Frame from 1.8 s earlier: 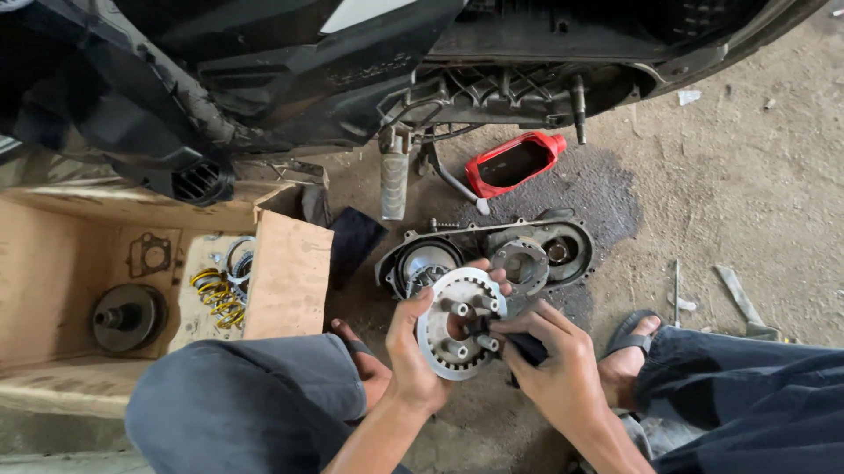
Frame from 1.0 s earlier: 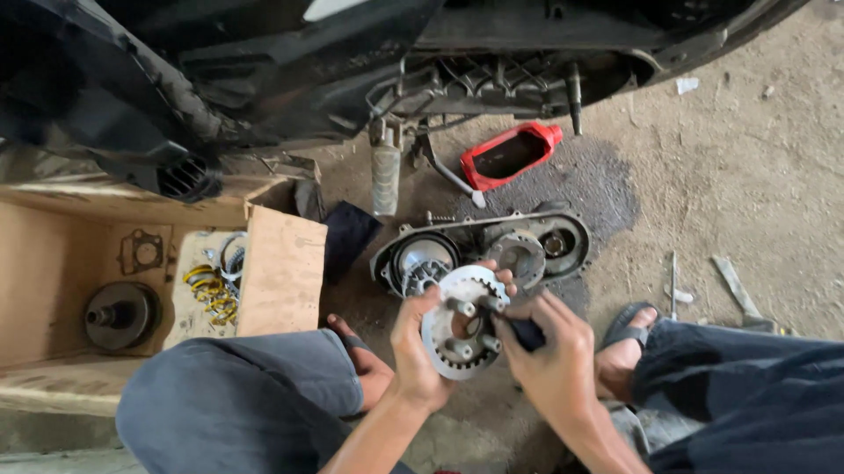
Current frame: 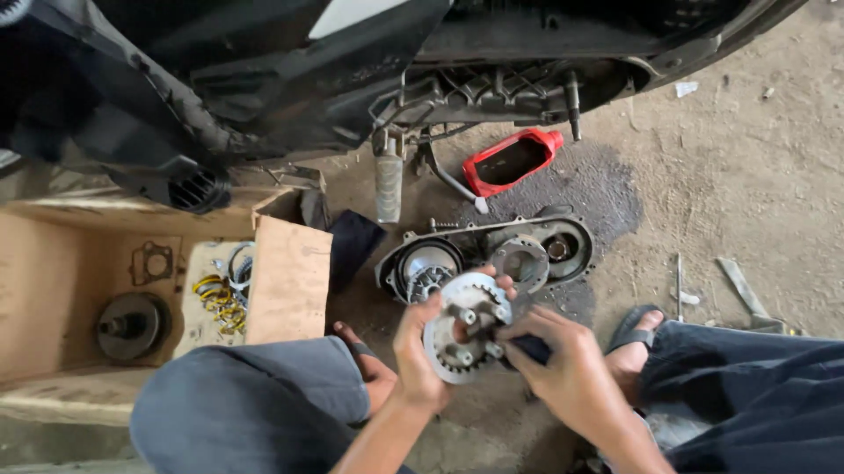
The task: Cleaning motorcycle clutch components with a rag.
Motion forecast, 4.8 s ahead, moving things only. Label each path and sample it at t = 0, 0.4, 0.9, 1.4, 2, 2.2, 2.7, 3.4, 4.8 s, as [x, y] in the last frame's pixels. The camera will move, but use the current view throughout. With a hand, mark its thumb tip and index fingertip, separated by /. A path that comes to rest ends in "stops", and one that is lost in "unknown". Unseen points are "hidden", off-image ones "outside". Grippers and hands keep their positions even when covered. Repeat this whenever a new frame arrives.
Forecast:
round silver clutch pressure plate: [467, 327] [463, 317] [452, 318] [462, 320] [460, 319] [464, 320] [478, 319] [485, 316] [451, 310]
dark navy rag: [529, 350] [545, 367] [524, 369] [505, 352] [513, 368] [496, 358] [486, 356] [484, 346] [507, 360]
left hand: [434, 303]/[492, 269] [415, 291]/[482, 252] [405, 297]/[469, 254] [419, 295]/[480, 256] [425, 300]/[473, 259] [431, 303]/[478, 260] [479, 334]/[501, 286] [484, 311]/[506, 280] [400, 293]/[449, 244]
right hand: [510, 356]/[505, 342] [530, 340]/[540, 313] [504, 356]/[514, 320] [499, 334]/[494, 318] [537, 341]/[510, 312] [504, 351]/[484, 323] [499, 374]/[486, 341] [503, 371]/[499, 344] [518, 333]/[512, 308]

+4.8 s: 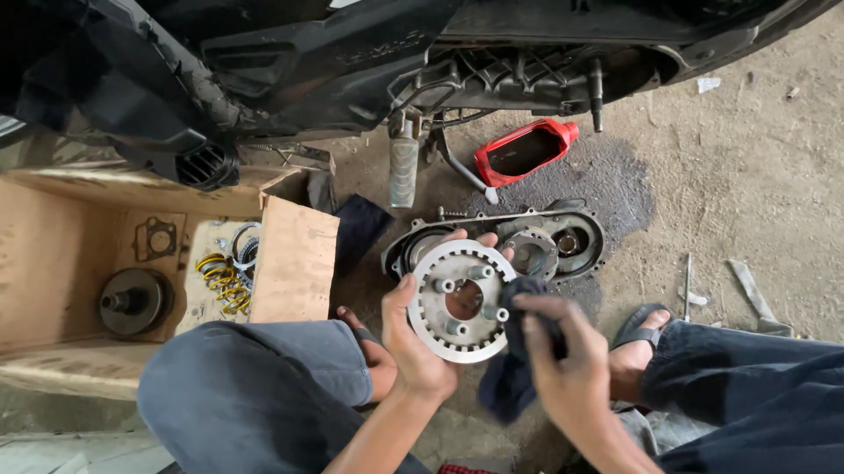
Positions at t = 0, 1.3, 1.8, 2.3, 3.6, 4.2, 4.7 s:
round silver clutch pressure plate: [463, 300] [450, 300] [457, 299] [456, 296] [480, 311] [495, 310] [490, 312]
dark navy rag: [516, 353] [526, 337] [502, 343] [531, 384] [519, 371] [543, 355] [536, 350]
left hand: [412, 281]/[464, 233] [411, 300]/[439, 239] [417, 300]/[447, 236] [410, 288]/[442, 230] [440, 320]/[469, 258] [451, 278]/[515, 246] [437, 290]/[493, 237]
right hand: [527, 326]/[523, 301] [490, 359]/[476, 329] [505, 343]/[492, 315] [549, 334]/[552, 299] [509, 334]/[507, 310] [536, 326]/[540, 290] [544, 314]/[556, 301]

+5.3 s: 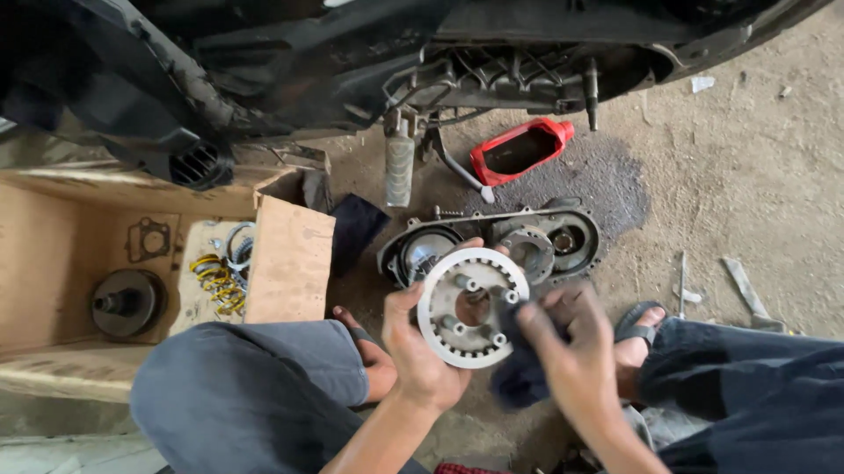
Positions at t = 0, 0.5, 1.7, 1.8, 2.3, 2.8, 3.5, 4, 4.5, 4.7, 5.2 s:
round silver clutch pressure plate: [472, 307] [482, 312] [482, 314] [480, 315] [493, 327] [476, 317] [469, 309] stops
dark navy rag: [521, 358] [534, 349] [532, 349] [528, 355] [545, 347] [528, 366] [503, 378] [499, 391] [521, 370] [554, 353] [509, 353]
left hand: [420, 288]/[477, 244] [438, 282]/[500, 248] [437, 284]/[491, 252] [431, 284]/[490, 251] [456, 295]/[512, 264] [429, 292]/[480, 253] [420, 288]/[468, 246] [414, 293]/[458, 249] [418, 295]/[463, 250] [424, 290]/[461, 244] [428, 295]/[459, 255]
right hand: [525, 315]/[542, 308] [531, 316]/[545, 283] [536, 319]/[551, 317] [536, 325]/[550, 318] [551, 310]/[558, 308] [528, 335]/[541, 335] [514, 342]/[529, 349] [502, 349]/[520, 352] [547, 319]/[556, 331] [559, 328]/[590, 308] [497, 362]/[491, 321]

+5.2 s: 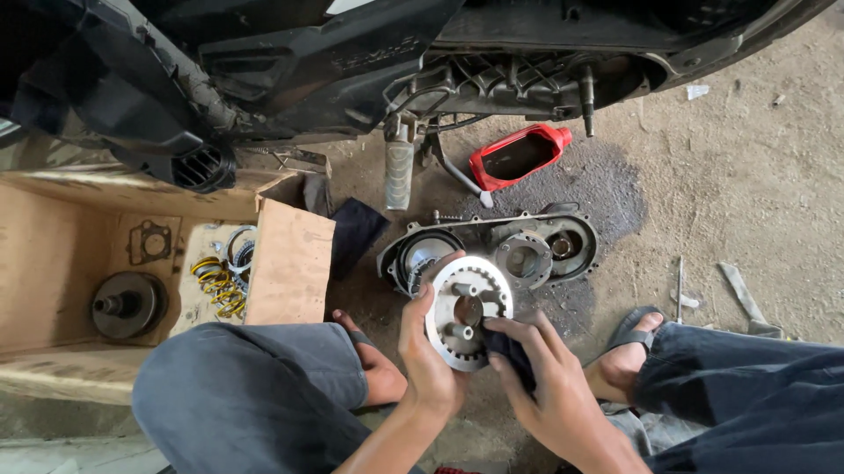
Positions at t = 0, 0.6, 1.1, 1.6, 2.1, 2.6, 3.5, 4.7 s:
round silver clutch pressure plate: [468, 312] [496, 323] [493, 313] [453, 299] [464, 311] [489, 316] [453, 299] [460, 303]
dark navy rag: [508, 353] [546, 348] [574, 344] [522, 375] [492, 364] [490, 417] [514, 381] [508, 353]
left hand: [428, 295]/[459, 254] [503, 345]/[515, 287] [493, 305]/[506, 281] [413, 278]/[438, 258] [441, 293]/[466, 262] [505, 333]/[511, 281] [406, 281]/[439, 252] [419, 293]/[451, 243]
right hand: [496, 361]/[490, 321] [498, 378]/[496, 371] [498, 372]/[508, 363] [542, 340]/[530, 321] [504, 371]/[484, 320] [487, 368]/[475, 361] [540, 316]/[521, 320] [504, 337]/[521, 342]

